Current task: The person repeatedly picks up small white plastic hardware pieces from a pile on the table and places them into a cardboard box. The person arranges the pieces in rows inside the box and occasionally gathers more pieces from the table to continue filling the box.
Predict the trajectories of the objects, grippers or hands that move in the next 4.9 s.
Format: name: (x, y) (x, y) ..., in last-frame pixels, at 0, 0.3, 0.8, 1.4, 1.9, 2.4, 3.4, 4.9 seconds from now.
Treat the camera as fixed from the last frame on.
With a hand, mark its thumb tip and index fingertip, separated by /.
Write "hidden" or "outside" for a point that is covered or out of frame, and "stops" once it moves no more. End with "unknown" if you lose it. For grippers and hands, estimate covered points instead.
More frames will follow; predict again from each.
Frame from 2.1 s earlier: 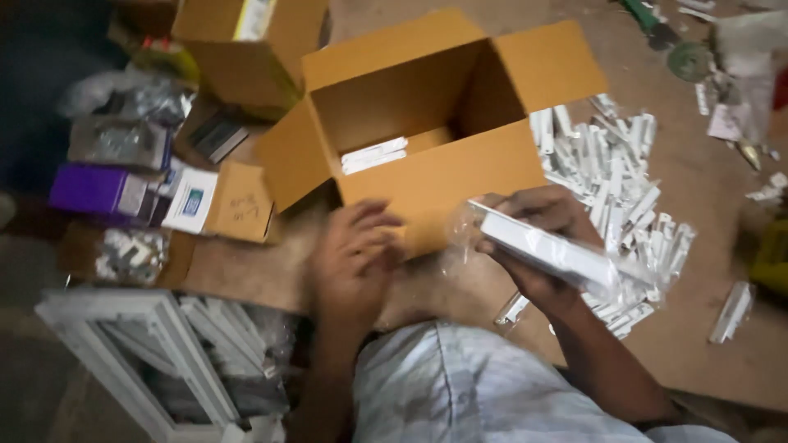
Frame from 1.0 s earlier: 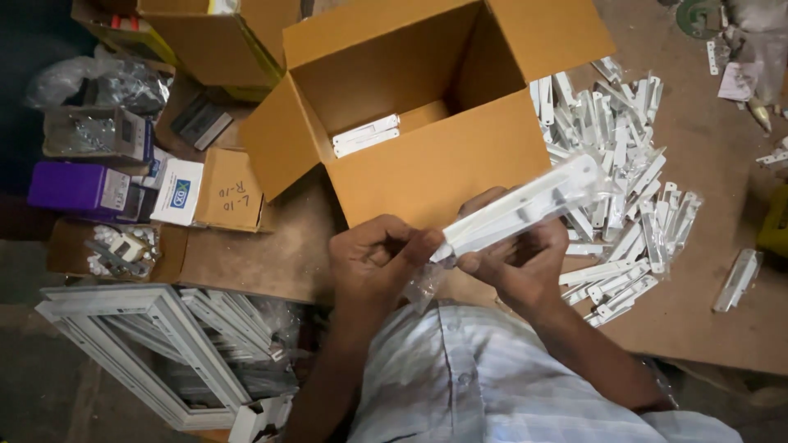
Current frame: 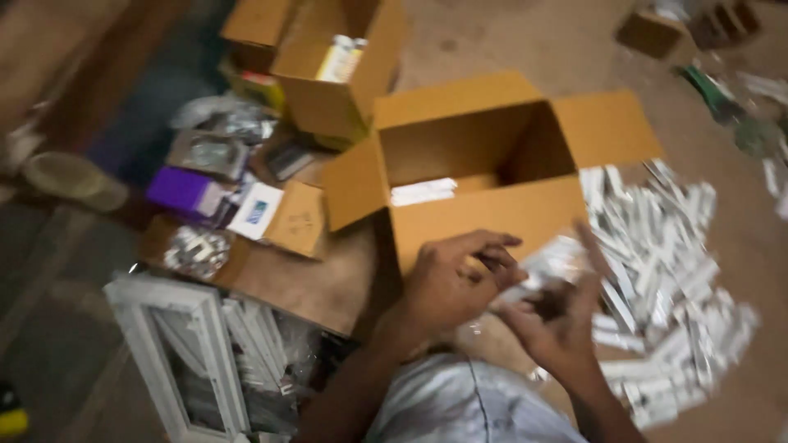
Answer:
white plastic piece in clear wrapper: (542, 271) (525, 265) (552, 258) (514, 155) (481, 208) (474, 221) (478, 226) (459, 220)
left hand: (520, 276)/(514, 240) (479, 303)/(479, 276) (472, 270)/(466, 243) (449, 247)/(441, 234) (439, 227)/(437, 223) (437, 230)/(436, 224) (441, 233)/(439, 228) (441, 238)/(438, 234)
right hand: (500, 301)/(580, 227) (501, 283)/(578, 219) (545, 271)/(553, 249) (531, 173)/(518, 143) (476, 205)/(469, 199) (477, 220)/(470, 219) (486, 223)/(484, 218) (461, 227)/(451, 217)

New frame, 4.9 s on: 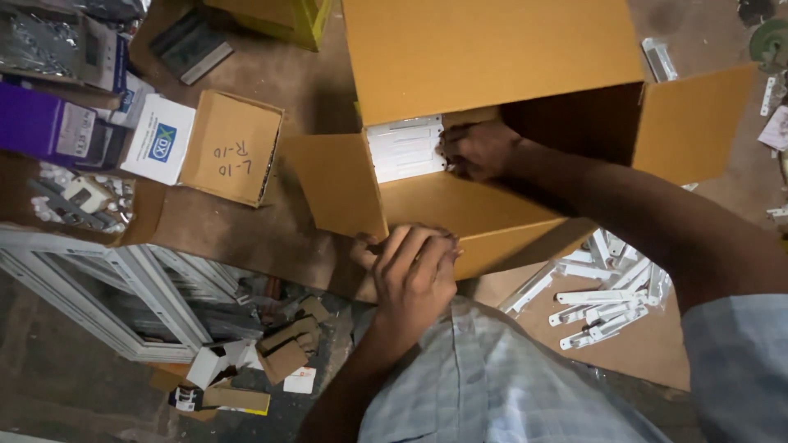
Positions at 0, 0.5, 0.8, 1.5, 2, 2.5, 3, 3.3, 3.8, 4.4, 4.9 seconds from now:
white plastic piece in clear wrapper: (453, 162) hidden hidden hidden hidden (474, 159) (473, 159) (472, 160) (483, 155) stops
right hand: (454, 170)/(442, 156) (455, 173)/(453, 157) (469, 162)/(444, 124) (510, 151)/(510, 124) (484, 147)/(491, 136) (460, 165)/(472, 150) (483, 153)/(480, 149) (485, 156)/(475, 146) (576, 181)/(576, 172) (551, 270)/(552, 251) (561, 263)/(569, 258)

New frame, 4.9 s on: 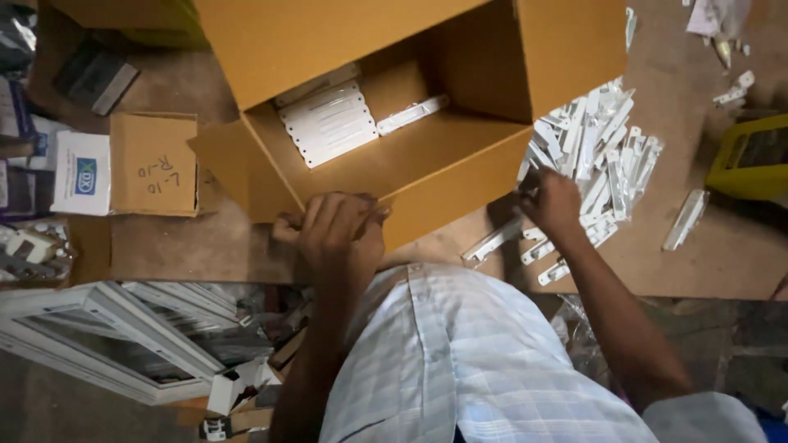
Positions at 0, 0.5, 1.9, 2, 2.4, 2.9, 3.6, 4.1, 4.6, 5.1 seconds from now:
large open cardboard box: (392, 105) (390, 101) (399, 100) (399, 100) (388, 99) (381, 100) (369, 111) (373, 113) stops
white plastic piece in clear wrapper: hidden (550, 177) (514, 188) (505, 192) (474, 207) (478, 212) (474, 127) (383, 98) (393, 107) (395, 111)
left hand: (381, 208)/(370, 206) (376, 211)/(368, 201) (383, 208)/(374, 203) (382, 210)/(372, 207) (374, 208)/(367, 212) (377, 208)/(364, 209) (363, 210)/(355, 220) (358, 216)/(356, 223) stops
right hand: (517, 196)/(524, 188) (579, 184)/(589, 190) (497, 224)/(497, 193) (495, 216)/(497, 185) (483, 216)/(483, 205) (487, 221)/(485, 201) (486, 163)/(459, 120) (373, 110)/(366, 104) (402, 106)/(407, 102) (391, 115)/(396, 99)

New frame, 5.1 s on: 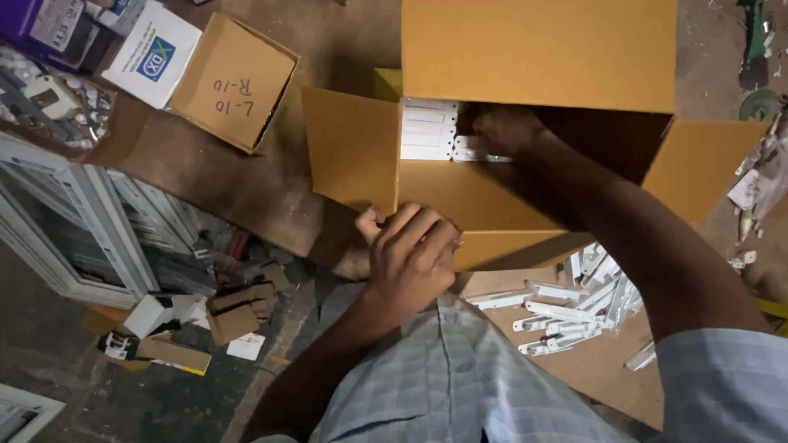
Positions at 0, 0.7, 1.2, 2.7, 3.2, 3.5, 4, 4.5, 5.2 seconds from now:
white plastic piece in clear wrapper: hidden hidden hidden (591, 240) (701, 292) (488, 155) (478, 119) (477, 127) (476, 128)
left hand: (450, 235)/(451, 240) (448, 233)/(452, 241) (452, 230)/(453, 241) (469, 236)/(466, 231) (463, 234)/(457, 234) (449, 236)/(446, 246) stops
right hand: (474, 144)/(485, 133) (485, 140)/(482, 129) (495, 141)/(490, 137) (569, 261)/(582, 240) (697, 304)/(692, 267) (514, 159)/(511, 146) (493, 132)/(485, 120) stops

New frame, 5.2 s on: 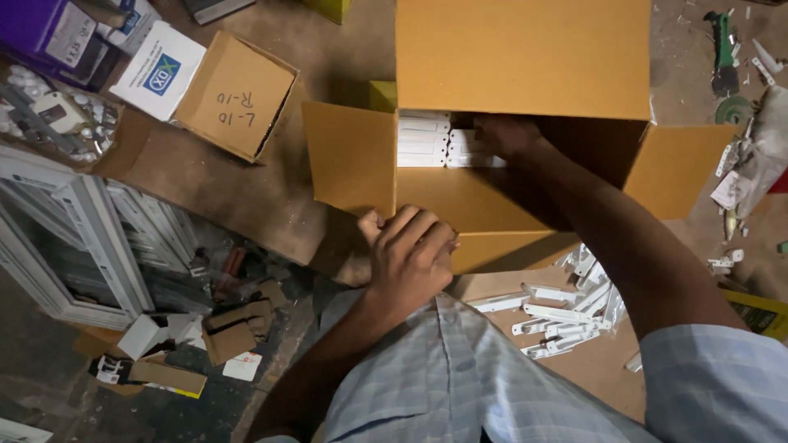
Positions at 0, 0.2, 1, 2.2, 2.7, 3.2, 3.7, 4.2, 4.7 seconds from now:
large open cardboard box: (515, 162) (517, 164) (525, 150) (523, 149) (521, 154) (520, 157) (530, 152) (529, 150) (516, 147)
white plastic piece in clear wrapper: hidden hidden hidden (582, 239) (536, 277) (446, 273) (552, 320) (540, 336) (615, 317)
left hand: (450, 240)/(447, 245) (450, 237)/(449, 244) (464, 231)/(463, 232) (461, 231)/(456, 226) (456, 233)/(452, 229) (461, 237)/(457, 231) (465, 234)/(459, 227) (466, 235)/(461, 230) (461, 232)/(455, 224)
right hand: (486, 139)/(478, 122) (487, 135)/(475, 111) (569, 234)/(589, 226) (572, 240)/(581, 224) (550, 274)/(561, 271) (467, 271)/(472, 258) (558, 301)/(556, 290) (538, 327)/(538, 310) (608, 317)/(615, 293)

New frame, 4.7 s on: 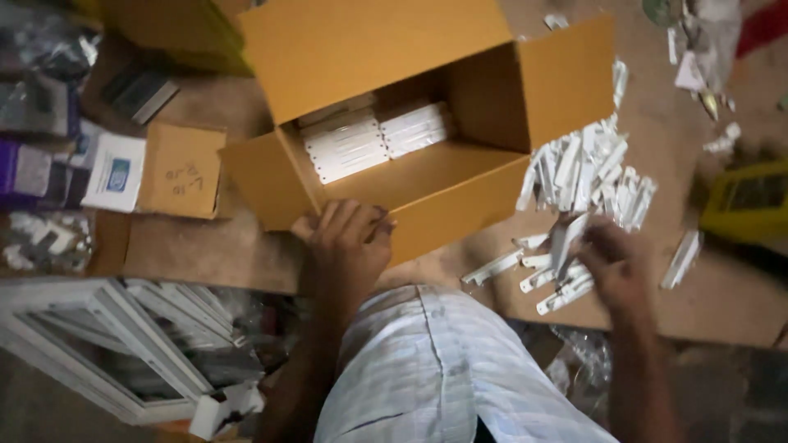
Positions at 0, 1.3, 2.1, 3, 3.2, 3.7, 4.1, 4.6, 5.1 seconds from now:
white plastic piece in clear wrapper: (569, 244) (397, 119) (400, 117) (412, 111) stops
white plastic piece in clear wrapper: hidden hidden hidden hidden hidden (548, 154) (618, 184) (454, 173) (394, 100)
left hand: (391, 222)/(380, 218) (378, 225)/(372, 230) (379, 228)/(373, 234) (391, 219)/(383, 224) (396, 216)/(388, 219) (398, 223)/(391, 222) (400, 220)/(393, 223) (395, 228)/(387, 228) (380, 225)/(375, 233)
right hand: (570, 246)/(567, 221) (404, 114)/(394, 104) (413, 120)/(410, 113) (653, 95)/(659, 86) (591, 168)/(603, 153) (532, 154)/(544, 147) (628, 165)/(632, 174) (465, 176)/(459, 164) (409, 110)/(403, 99)

